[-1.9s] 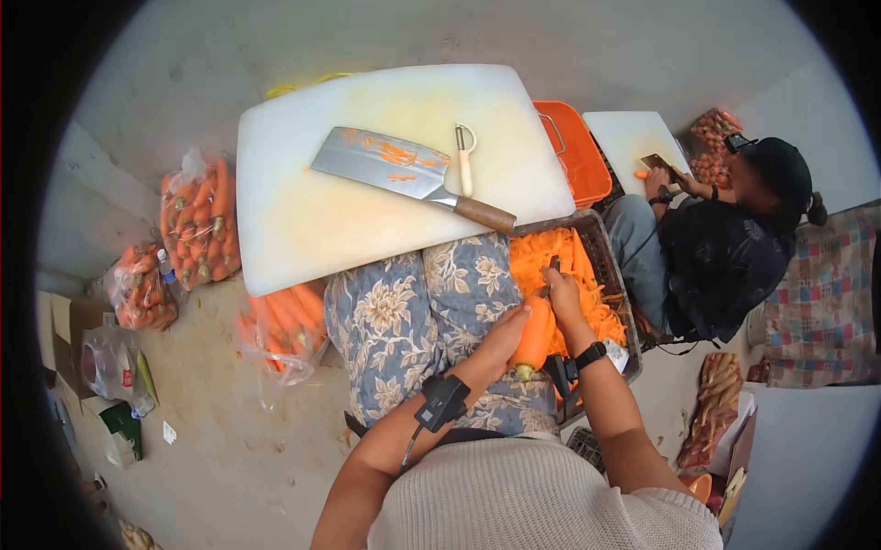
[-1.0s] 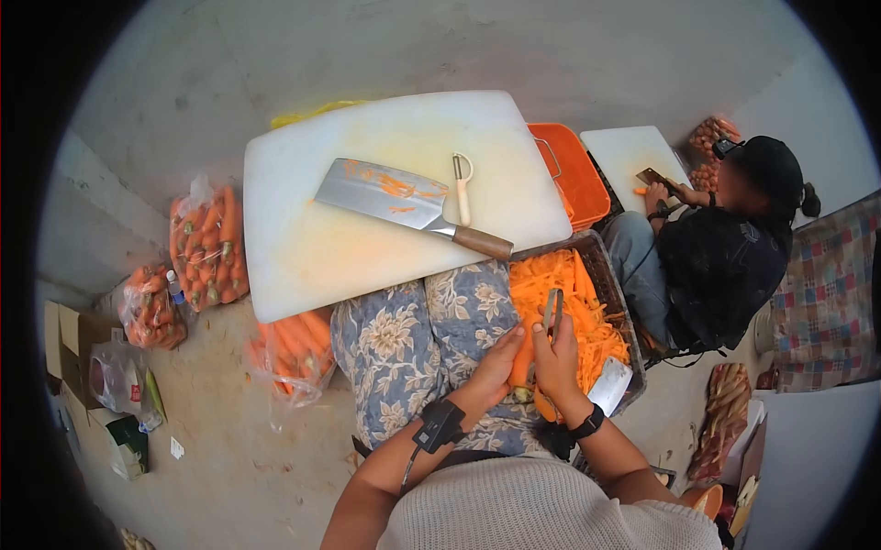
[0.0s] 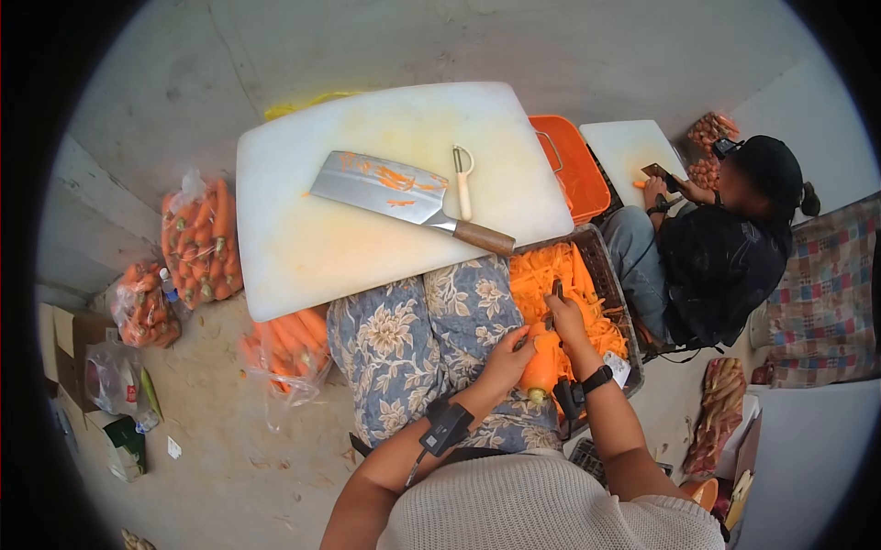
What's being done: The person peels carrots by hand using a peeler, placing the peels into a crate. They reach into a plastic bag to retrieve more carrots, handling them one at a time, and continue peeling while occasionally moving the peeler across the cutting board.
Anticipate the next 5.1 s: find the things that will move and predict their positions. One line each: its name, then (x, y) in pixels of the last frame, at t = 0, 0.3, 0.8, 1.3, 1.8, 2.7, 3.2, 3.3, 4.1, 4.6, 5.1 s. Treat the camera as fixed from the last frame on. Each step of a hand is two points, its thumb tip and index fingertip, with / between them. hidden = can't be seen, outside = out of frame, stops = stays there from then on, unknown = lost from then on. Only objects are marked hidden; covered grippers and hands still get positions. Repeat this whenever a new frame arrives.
thick orange carrot: (541, 360) (522, 351) (518, 347) (530, 354) (532, 350) (522, 351) (523, 351) (526, 354) (517, 343) (514, 352) (524, 350)
metal loop-handled peeler: (555, 300) (570, 330) (552, 318) (553, 298) (541, 292) (583, 312) (547, 300) (554, 294) (580, 312) (546, 315) (551, 283)
left hand: (536, 339)/(530, 330) (513, 329)/(536, 334) (511, 321)/(533, 323) (525, 324)/(535, 325) (526, 325)/(533, 326) (511, 323)/(538, 331) (519, 325)/(533, 326) (523, 326)/(535, 330) (506, 319)/(533, 328) (508, 322)/(528, 322) (515, 323)/(529, 328)
right hand: (548, 293)/(549, 304) (562, 318)/(561, 328) (541, 323)/(550, 318) (543, 294)/(549, 304) (535, 287)/(531, 295) (578, 304)/(575, 308) (537, 300)/(545, 306) (544, 290)/(548, 299) (573, 304)/(579, 313) (526, 318)/(545, 315) (537, 281)/(546, 287)

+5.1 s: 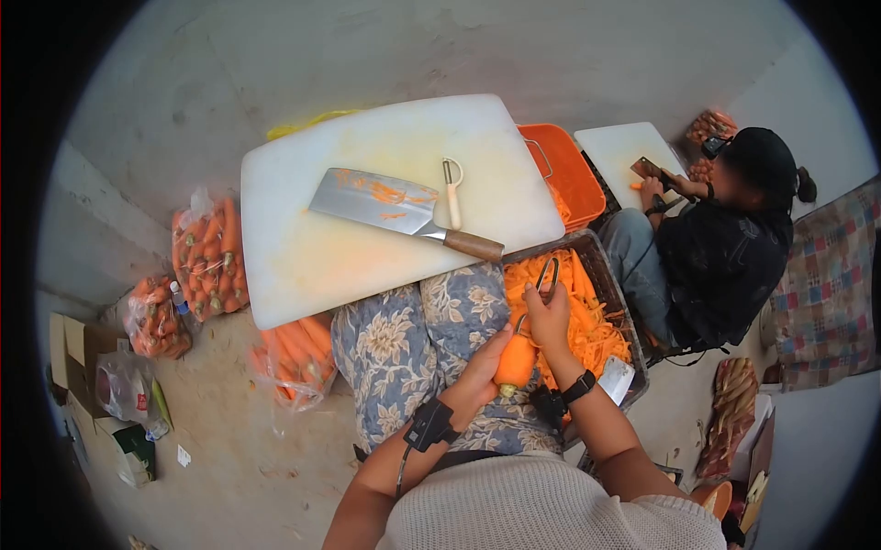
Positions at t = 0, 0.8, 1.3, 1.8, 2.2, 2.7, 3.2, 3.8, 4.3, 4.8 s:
metal loop-handled peeler: (542, 287) (574, 316) (529, 325) (541, 302) (536, 291) (566, 307) (525, 325) (538, 295) (544, 286) (576, 307)
right hand: (529, 286)/(538, 291) (563, 314)/(571, 319) (514, 331)/(531, 322) (527, 303)/(539, 313) (526, 289)/(535, 298) (559, 290)/(567, 297) (515, 333)/(535, 320) (527, 293)/(539, 303) (537, 280)/(539, 291) (568, 299)/(574, 304)

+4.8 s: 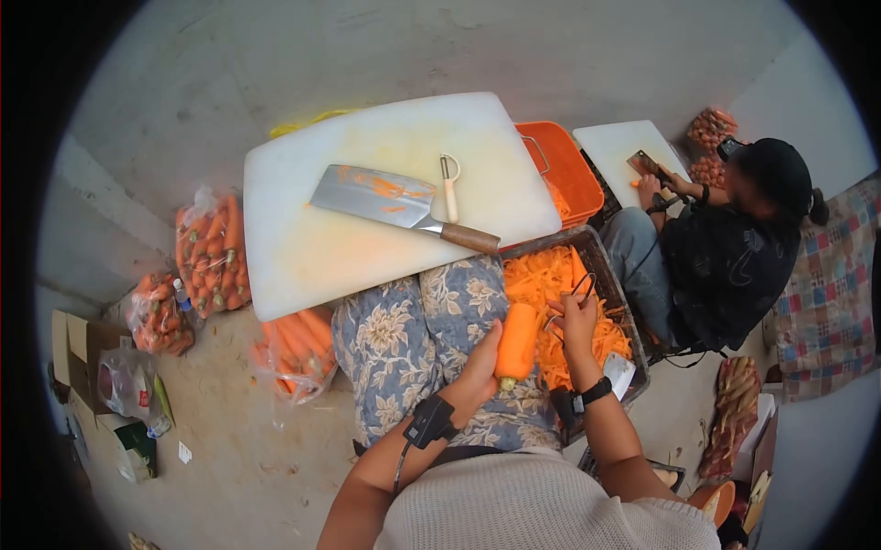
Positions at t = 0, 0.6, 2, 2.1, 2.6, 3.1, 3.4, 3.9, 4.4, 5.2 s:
metal loop-handled peeler: (574, 300) (530, 305) (563, 298) (547, 309) (531, 304) (532, 297) (541, 288) (544, 286) (576, 302) (535, 298)
right hand: (566, 292)/(573, 297) (519, 308)/(530, 310) (553, 294)/(556, 300) (534, 310)/(543, 311) (520, 308)/(531, 311) (522, 297)/(534, 306) (532, 282)/(535, 293) (536, 279)/(533, 290) (571, 292)/(573, 300) (525, 296)/(535, 305)

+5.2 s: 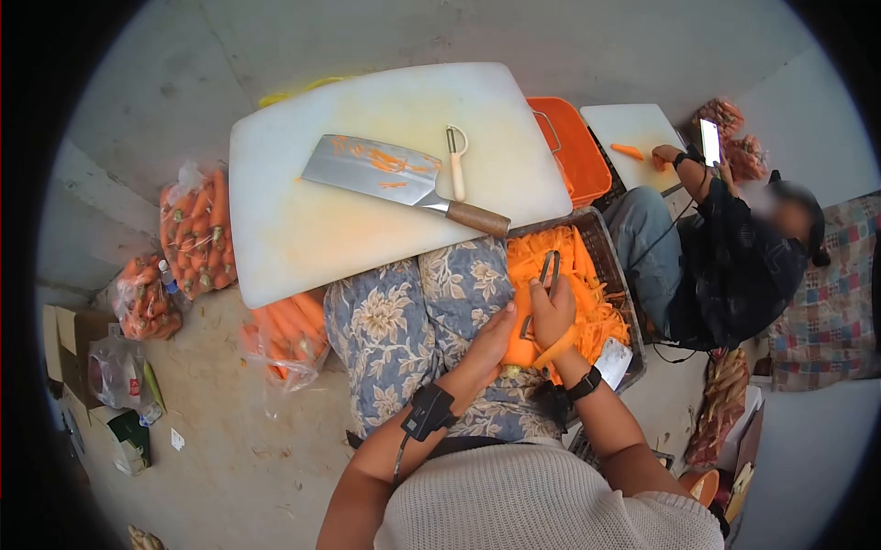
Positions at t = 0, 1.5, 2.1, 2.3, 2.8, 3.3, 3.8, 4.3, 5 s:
metal loop-handled peeler: (544, 285) (571, 284) (548, 279) (547, 269) (552, 274) (562, 297) (540, 298) (549, 265) (572, 301)
left hand: (511, 304)/(530, 305) (506, 317)/(530, 318) (516, 316)/(523, 308) (516, 316)/(519, 309) (522, 319)/(525, 315) (503, 310)/(530, 311) (509, 306)/(528, 309) (515, 309)/(528, 315) (501, 307)/(529, 314)
right hand: (533, 283)/(543, 293) (561, 281)/(564, 283) (532, 281)/(544, 289) (536, 266)/(547, 277) (542, 267)/(540, 278) (553, 295)/(555, 299) (526, 301)/(538, 301) (542, 261)/(545, 272) (564, 292)/(563, 300)

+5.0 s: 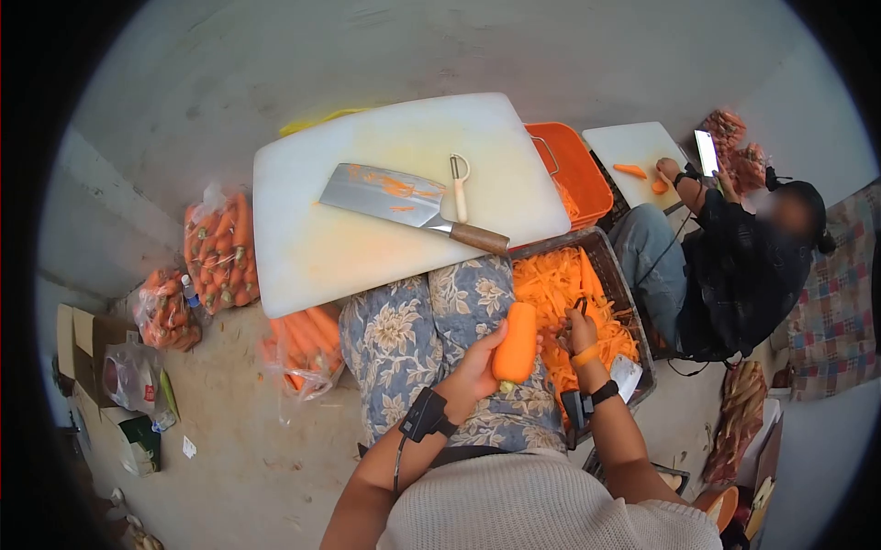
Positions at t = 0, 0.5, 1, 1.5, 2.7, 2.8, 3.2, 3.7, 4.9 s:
metal loop-handled peeler: (575, 316) (532, 318) (535, 303) (536, 280) (527, 316) (525, 312) (541, 285) (530, 292) (543, 303)
right hand: (568, 307)/(567, 316) (516, 326)/(534, 311) (522, 306)/(535, 306) (529, 276)/(536, 289) (517, 322)/(530, 317) (512, 320)/(524, 316) (531, 283)/(537, 294) (524, 282)/(523, 299) (533, 303)/(542, 310)

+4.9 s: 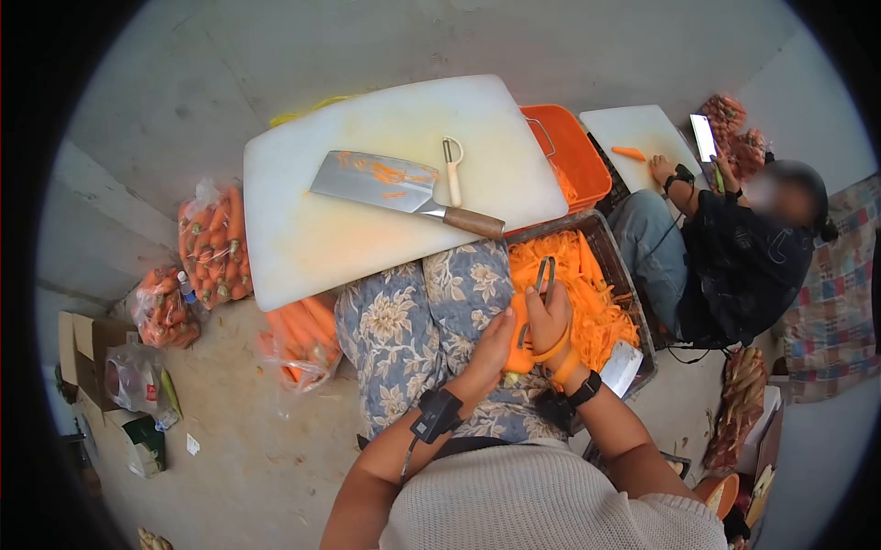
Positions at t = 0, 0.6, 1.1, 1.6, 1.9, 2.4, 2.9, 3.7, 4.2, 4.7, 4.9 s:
metal loop-handled peeler: (541, 289) (551, 264) (577, 288) (531, 303) (531, 298) (542, 276) (543, 268) (575, 298) (545, 289) (541, 268) (541, 267)
right hand: (530, 289)/(540, 295) (540, 262)/(546, 274) (569, 287)/(571, 287) (516, 311)/(532, 299) (517, 304)/(530, 296) (531, 276)/(541, 284) (534, 263)/(540, 274) (564, 297)/(567, 300) (531, 291)/(540, 295) (531, 262)/(536, 273) (534, 260)/(537, 272)

